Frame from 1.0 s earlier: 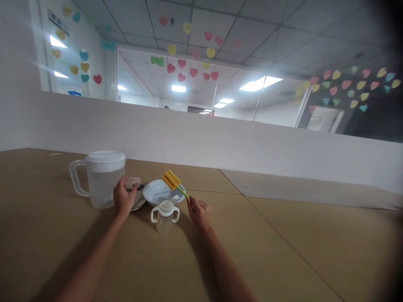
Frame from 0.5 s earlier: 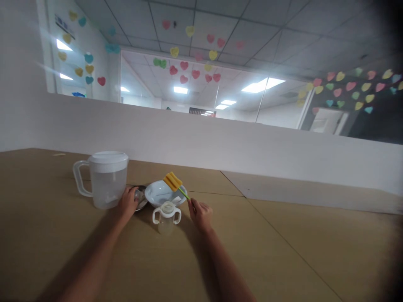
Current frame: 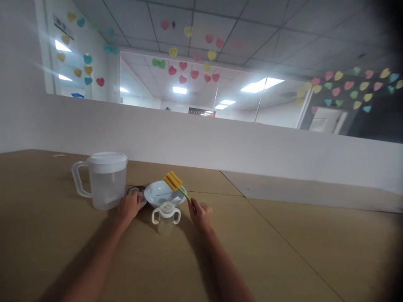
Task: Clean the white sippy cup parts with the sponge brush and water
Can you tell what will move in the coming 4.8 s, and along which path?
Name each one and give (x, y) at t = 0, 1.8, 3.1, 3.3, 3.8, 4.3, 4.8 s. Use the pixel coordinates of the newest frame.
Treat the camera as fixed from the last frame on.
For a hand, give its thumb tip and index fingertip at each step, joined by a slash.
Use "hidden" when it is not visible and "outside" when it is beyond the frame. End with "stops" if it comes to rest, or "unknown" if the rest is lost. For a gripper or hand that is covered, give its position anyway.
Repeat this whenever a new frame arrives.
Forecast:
yellow sponge brush with green handle: (180, 190) (187, 190) (188, 192) (187, 192) (185, 192) stops
straw with round valve disc: (161, 195) hidden hidden hidden (163, 189) (168, 176) (165, 172)
left hand: (138, 196)/(138, 198) (171, 195)/(170, 200) (170, 200)/(176, 201) (168, 198)/(175, 199) (162, 187)/(167, 188) (167, 178)/(173, 176) (166, 169)/(161, 170)

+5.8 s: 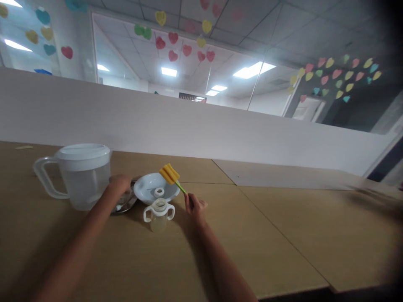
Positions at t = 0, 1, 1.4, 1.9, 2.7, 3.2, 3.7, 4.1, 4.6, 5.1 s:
yellow sponge brush with green handle: (178, 185) (180, 183) (179, 190) (181, 184) (180, 185) (179, 185) (180, 185) (181, 182) (166, 173) (160, 160)
sippy cup with white handles: (159, 215) (159, 215) (159, 215) (159, 215) (159, 215) (159, 215) (157, 201) (156, 191) (140, 161) (153, 162)
white collar ring with clear spout: (159, 192) (159, 162) (172, 174) (146, 165) (122, 197) stops
left hand: (131, 190)/(131, 187) (159, 166)/(158, 166) (171, 178)/(171, 171) (147, 170)/(145, 168) (131, 201)/(130, 194) (151, 186)/(145, 184) unknown
right hand: (186, 195)/(185, 199) (188, 196)/(186, 199) (188, 200)/(186, 203) (189, 195)/(186, 199) (187, 196)/(186, 199) (187, 196)/(186, 200) (187, 196)/(186, 200) (189, 196)/(187, 198) (179, 186)/(175, 183) (168, 162)/(165, 159)

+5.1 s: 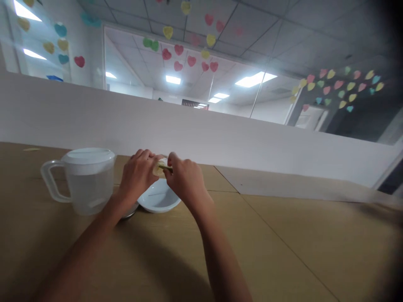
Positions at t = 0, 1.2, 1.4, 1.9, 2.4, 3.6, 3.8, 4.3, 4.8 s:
yellow sponge brush with green handle: (164, 167) (202, 166) (194, 175) (189, 194) (188, 197) (186, 194) stops
sippy cup with white handles: (156, 168) (160, 171) (161, 182) (160, 219) (162, 228) stops
left hand: (156, 170)/(160, 159) (164, 177)/(164, 161) (164, 186)/(156, 168) (161, 226)/(157, 208) (164, 236)/(163, 213) (136, 205)/(137, 205) (138, 207)/(136, 204) (137, 206)/(135, 206) (126, 195)/(125, 195)
right hand: (172, 169)/(169, 166) (210, 157)/(211, 167) (200, 169)/(201, 174) (192, 203)/(195, 204) (190, 214)/(194, 212) (175, 194)/(176, 190) (175, 194)/(176, 189) (175, 200)/(174, 193) (177, 202)/(175, 199)

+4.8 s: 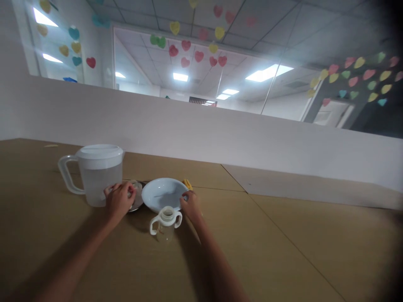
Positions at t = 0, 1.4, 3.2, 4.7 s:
straw with round valve disc: (130, 192) (154, 195) (152, 204) (156, 201)
left hand: (133, 189)/(133, 190) (150, 196)/(153, 193) (153, 208)/(158, 200) (148, 206)/(155, 202)
right hand: (183, 198)/(181, 196) (177, 204)/(172, 195) (144, 229)/(139, 229) (150, 219)/(145, 216)

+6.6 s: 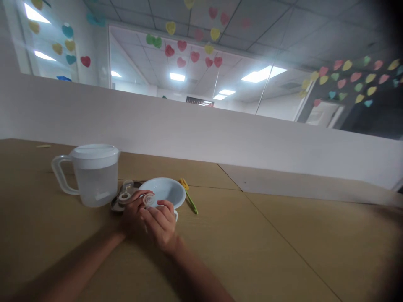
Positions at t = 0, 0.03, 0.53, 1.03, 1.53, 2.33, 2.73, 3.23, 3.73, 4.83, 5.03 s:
straw with round valve disc: (148, 200) (148, 201) (147, 200) (145, 196) (153, 190) (158, 170) (166, 182) (167, 198) (165, 204) (163, 209) (163, 209)
white collar ring with clear spout: (124, 198) (124, 198) (124, 198) (124, 198) (124, 198) (124, 198) (124, 198) (124, 198) (124, 198) (127, 196) (132, 182)
right hand: (144, 219)/(138, 212) (144, 220)/(138, 212) (143, 226)/(136, 218) (156, 226)/(147, 221) (189, 187)/(187, 183) (187, 190)/(184, 191) (187, 190)/(183, 191) (187, 190)/(183, 191) (187, 191)/(183, 191) (190, 190)/(185, 191) (194, 187)/(190, 186)

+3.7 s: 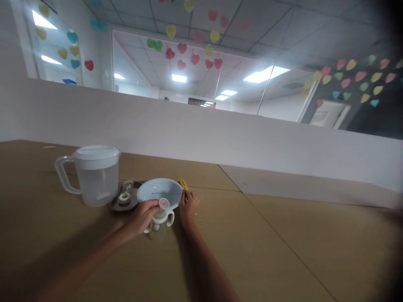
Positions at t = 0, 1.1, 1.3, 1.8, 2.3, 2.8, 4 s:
white collar ring with clear spout: (125, 198) (126, 196) (130, 182) (154, 208) (150, 207) (154, 204) (157, 206)
left hand: (162, 205)/(167, 211) (124, 194)/(129, 189) (127, 185)/(130, 180) (144, 215)/(147, 214) (139, 200)/(139, 201) (140, 210)/(141, 207) (158, 218)/(156, 197)
right hand: (185, 191)/(181, 192) (188, 191)/(184, 192) (192, 188)/(188, 187) (146, 222)/(144, 208) (144, 217)/(139, 210) (149, 215)/(147, 208) (160, 212)/(164, 203)

